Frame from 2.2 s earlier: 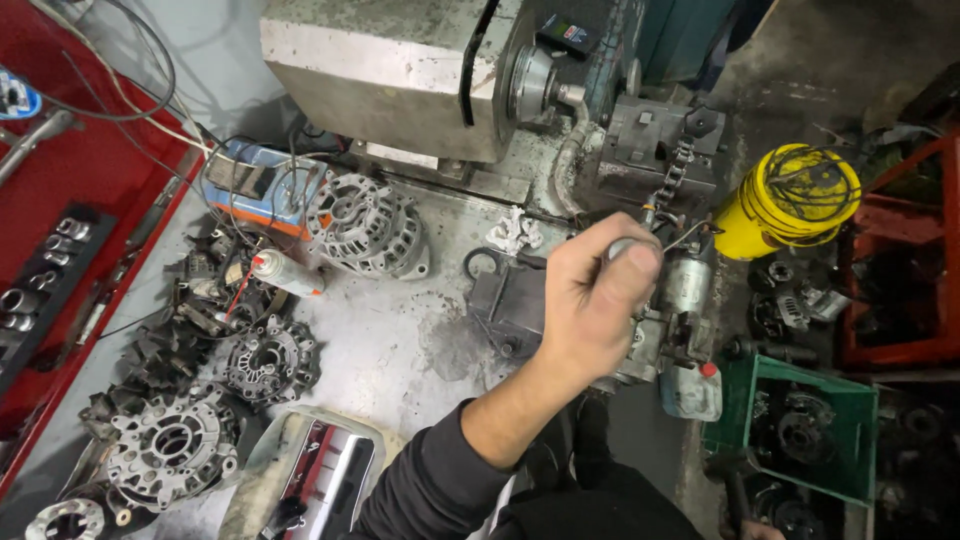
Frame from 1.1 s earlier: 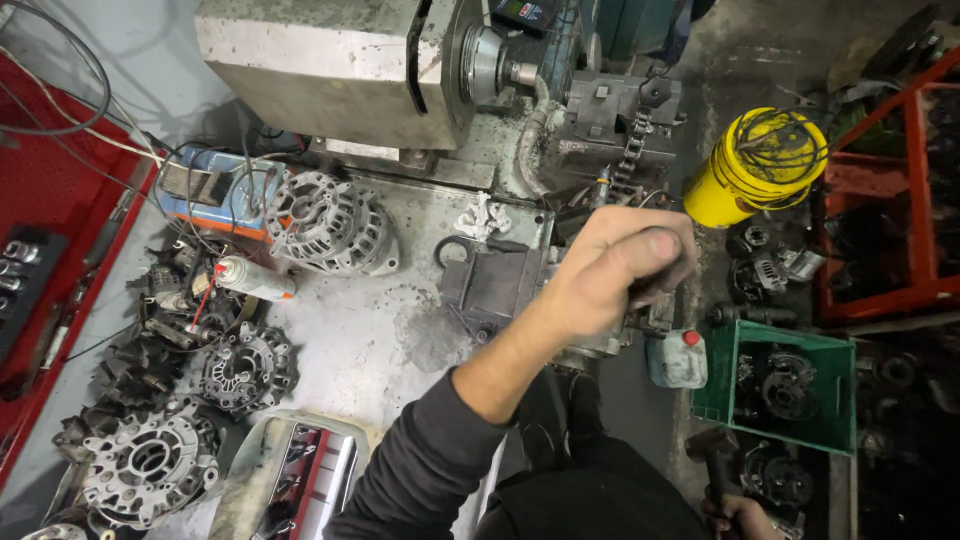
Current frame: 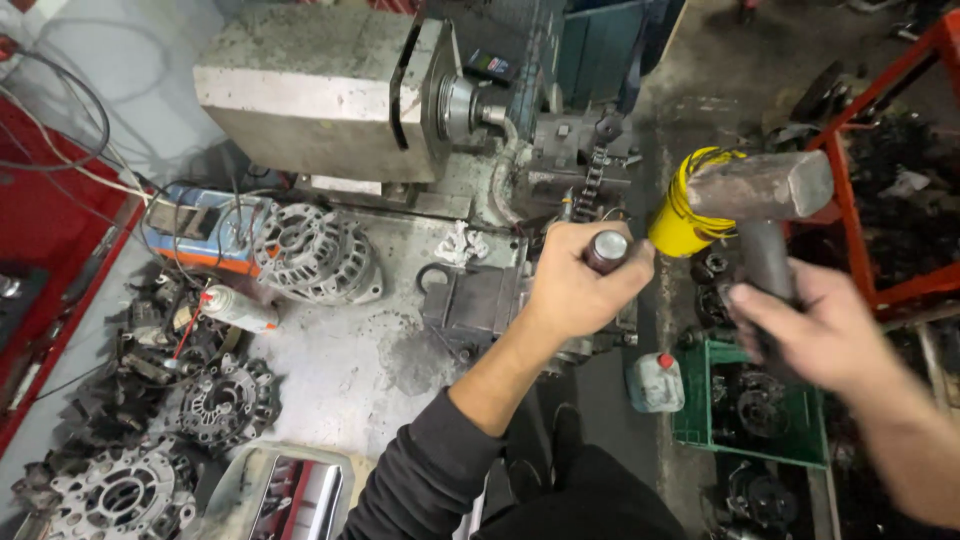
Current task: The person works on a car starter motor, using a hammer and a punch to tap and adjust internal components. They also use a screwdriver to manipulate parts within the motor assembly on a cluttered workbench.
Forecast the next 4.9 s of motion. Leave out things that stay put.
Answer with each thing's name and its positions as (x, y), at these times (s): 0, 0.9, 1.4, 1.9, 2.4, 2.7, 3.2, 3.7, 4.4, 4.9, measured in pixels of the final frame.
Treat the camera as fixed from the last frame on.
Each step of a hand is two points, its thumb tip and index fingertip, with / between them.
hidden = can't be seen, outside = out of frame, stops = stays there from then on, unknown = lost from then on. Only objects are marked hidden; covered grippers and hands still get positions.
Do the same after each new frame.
red-handled screwdriver with steel striking cap: (605, 251) (616, 255) (620, 258) (601, 243) (541, 234) (531, 253) (552, 274) (554, 270) (545, 269) (540, 265)
club hammer with black handle: (762, 210) (772, 155) (799, 134) (659, 200) (666, 206) (674, 203) (681, 188) (666, 188) (522, 404) (537, 386)
car starter motor: (593, 336) (593, 336) (593, 336) (593, 336) (593, 336) (593, 336) (593, 336) (593, 336) (593, 336) (617, 295)
left hand: (650, 249)/(618, 273) (656, 261)/(634, 267) (660, 258)/(629, 272) (638, 250)/(617, 257) (601, 224)/(583, 248) (579, 254)/(534, 263) (586, 300)/(551, 298) (596, 295)/(550, 288) (589, 296)/(547, 291) (582, 293)/(544, 290)
right hand: (737, 296)/(745, 304) (769, 342)/(773, 286) (776, 363)/(792, 329) (671, 286)/(676, 276) (652, 265)/(663, 276) (639, 273)/(656, 279) (627, 280)/(650, 281) (625, 270)/(649, 270) (536, 434)/(519, 417) (410, 466)/(389, 444)

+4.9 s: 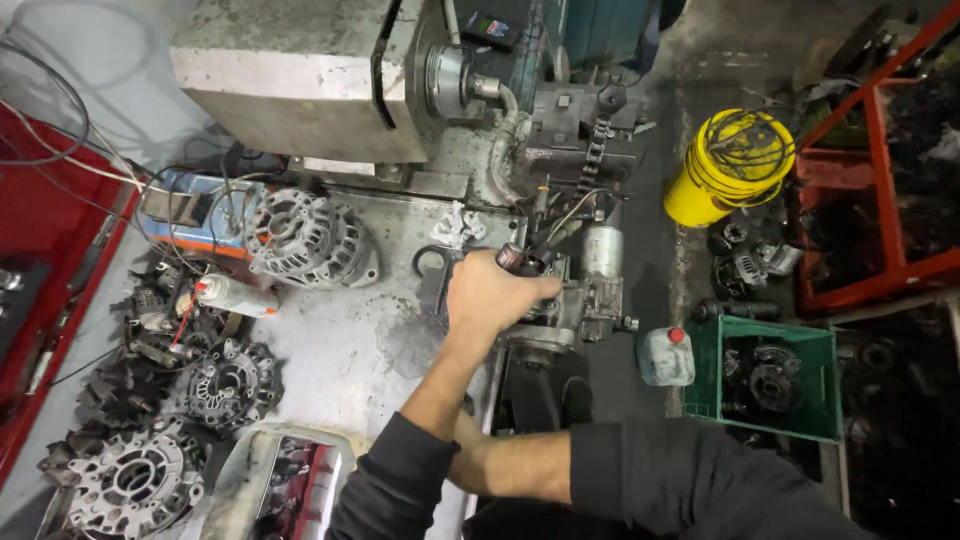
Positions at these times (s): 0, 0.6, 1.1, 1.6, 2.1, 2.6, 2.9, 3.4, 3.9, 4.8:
red-handled screwdriver with steel striking cap: (511, 260) (518, 259) (511, 268) (510, 265) (512, 260) (508, 263) (509, 266) (509, 268) (504, 267) (486, 267)
club hammer with black handle: (486, 388) (497, 359) stops
steel vise handle: (630, 324) (630, 324) (643, 296) (654, 305) (651, 308) (639, 297) (642, 347) (662, 313) (656, 266) (674, 260)
right hand: (395, 456)/(375, 435) (583, 417)/(587, 409) (671, 239)/(646, 253) (700, 388)/(708, 393) (646, 277)/(633, 286) (676, 287)/(664, 302) (634, 380)/(631, 382) (657, 310)/(657, 335) (672, 264)/(667, 279) (630, 311)/(680, 243)

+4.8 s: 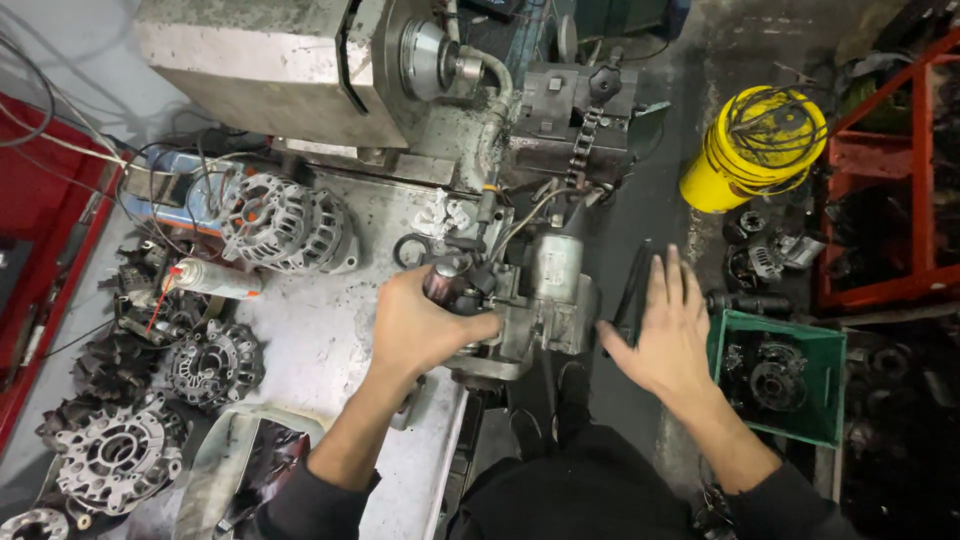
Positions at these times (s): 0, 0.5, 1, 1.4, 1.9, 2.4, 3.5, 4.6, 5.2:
red-handled screwdriver with steel striking cap: (441, 280) (455, 282) (482, 269) (481, 268) (481, 273) (485, 267) (472, 276) (467, 271) (478, 270)
car starter motor: (521, 305) (526, 306) (545, 297) stops
steel vise handle: (630, 295) (627, 284) (627, 284) (626, 309) (624, 329) (616, 372) (607, 378) (611, 347) (595, 396)
left hand: (492, 318)/(461, 306) (500, 316)/(460, 303) (526, 300)/(483, 295) (527, 299)/(493, 286) (529, 306)/(492, 289) (529, 301)/(499, 287) (519, 302)/(490, 295) (514, 296)/(483, 289) (523, 299)/(485, 295)
right hand: (603, 327)/(661, 260) (573, 374)/(568, 337) (582, 371)/(607, 301) (575, 369)/(608, 290) (629, 312)/(640, 284) (617, 402)/(606, 386) (615, 421)/(595, 405) (565, 379)/(561, 357) (555, 369)/(596, 274)

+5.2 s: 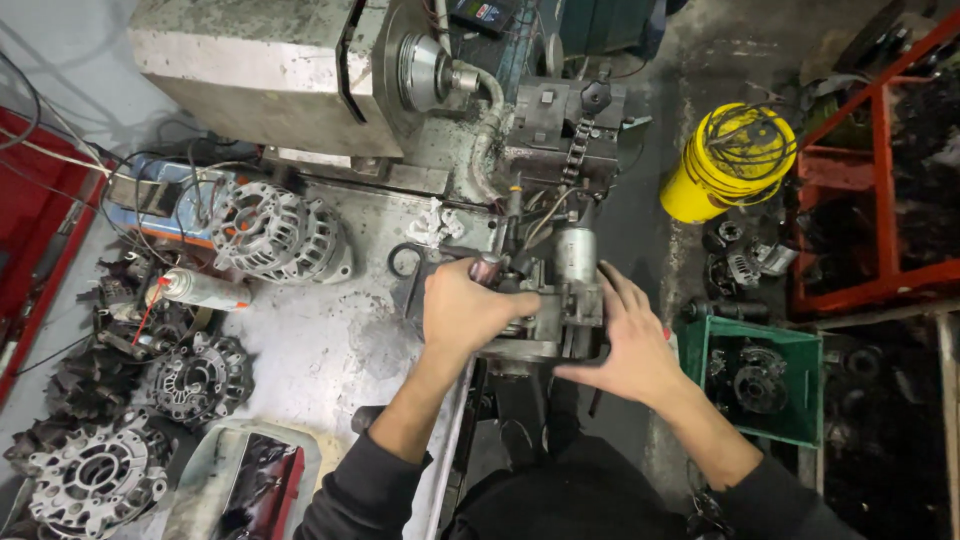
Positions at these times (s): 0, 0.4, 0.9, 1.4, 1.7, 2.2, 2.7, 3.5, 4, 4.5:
red-handled screwdriver with steel striking cap: (485, 270) (507, 274) (525, 280) (525, 281) (526, 279) (526, 278) (501, 273) (443, 297) (379, 314) (475, 338)
left hand: (530, 298)/(491, 295) (550, 311)/(502, 286) (555, 318)/(504, 289) (556, 315)/(506, 292) (556, 313)/(506, 288) (561, 315)/(505, 288) (542, 311)/(500, 288) (484, 292)/(472, 289) (409, 287)/(399, 286) (515, 349)/(475, 300)
right hand: (560, 367)/(599, 272) (548, 367)/(584, 266) (552, 367)/(589, 252) (547, 346)/(578, 249) (552, 357)/(578, 249) (574, 360)/(601, 278) (578, 340)/(594, 296) (581, 346)/(608, 279) (586, 342)/(619, 275) (580, 345)/(611, 278)

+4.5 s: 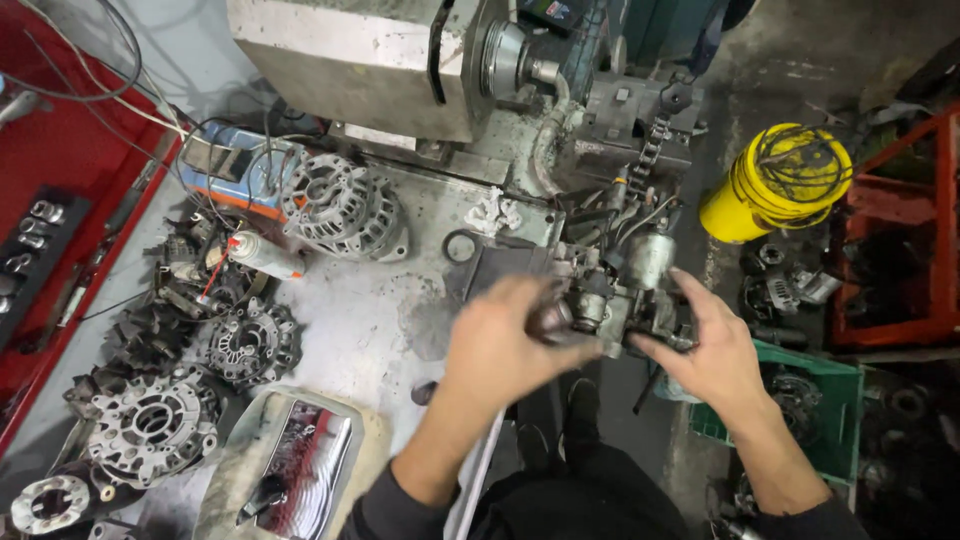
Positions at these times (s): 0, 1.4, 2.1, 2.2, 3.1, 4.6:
red-handled screwdriver with steel striking cap: (550, 320) (550, 357) (463, 336) (475, 307) (517, 262) (533, 193)
club hammer with black handle: (426, 393) (426, 393) (426, 393) (426, 393) hidden (795, 213)
steel vise handle: (646, 388) hidden (673, 398) (671, 401) (650, 370) hidden
left hand: (591, 333)/(553, 281) (586, 370)/(552, 331) (428, 306)/(455, 329) (438, 267)/(465, 291) (519, 247)/(538, 254) (557, 195)/(561, 207)
right hand: (637, 340)/(675, 275) (644, 338)/(665, 284) (673, 424)/(671, 406) (667, 423)/(664, 406) (611, 475)/(600, 452) (903, 271)/(855, 192)

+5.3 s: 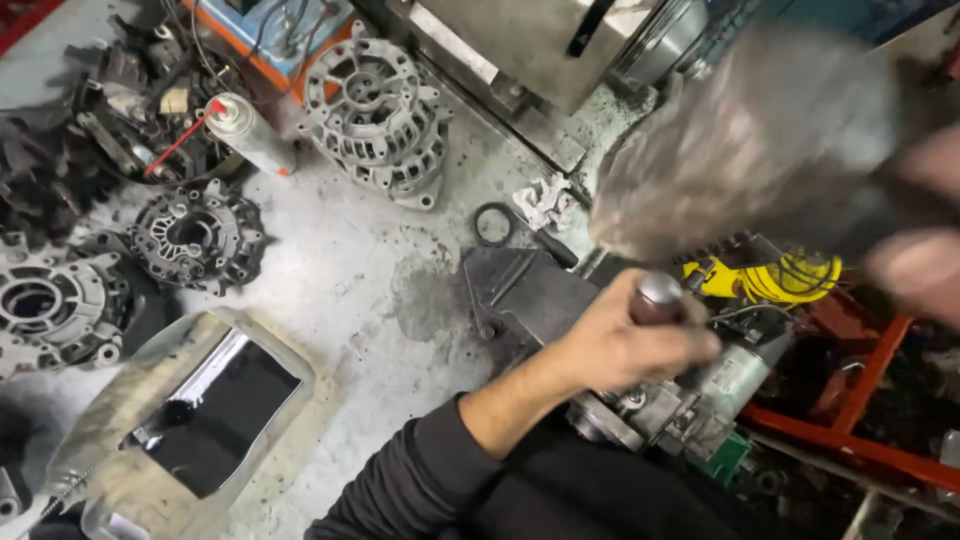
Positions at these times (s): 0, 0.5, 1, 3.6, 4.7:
red-handled screwdriver with steel striking cap: (654, 301) (726, 339) (661, 321) (659, 329) (593, 302)
club hammer with black handle: (788, 338) (731, 260) (802, 76) (750, 212) hidden
left hand: (712, 345)/(679, 361) (743, 379)/(728, 369) (716, 369)/(688, 381) (717, 384)/(685, 370) (647, 295)/(632, 321)

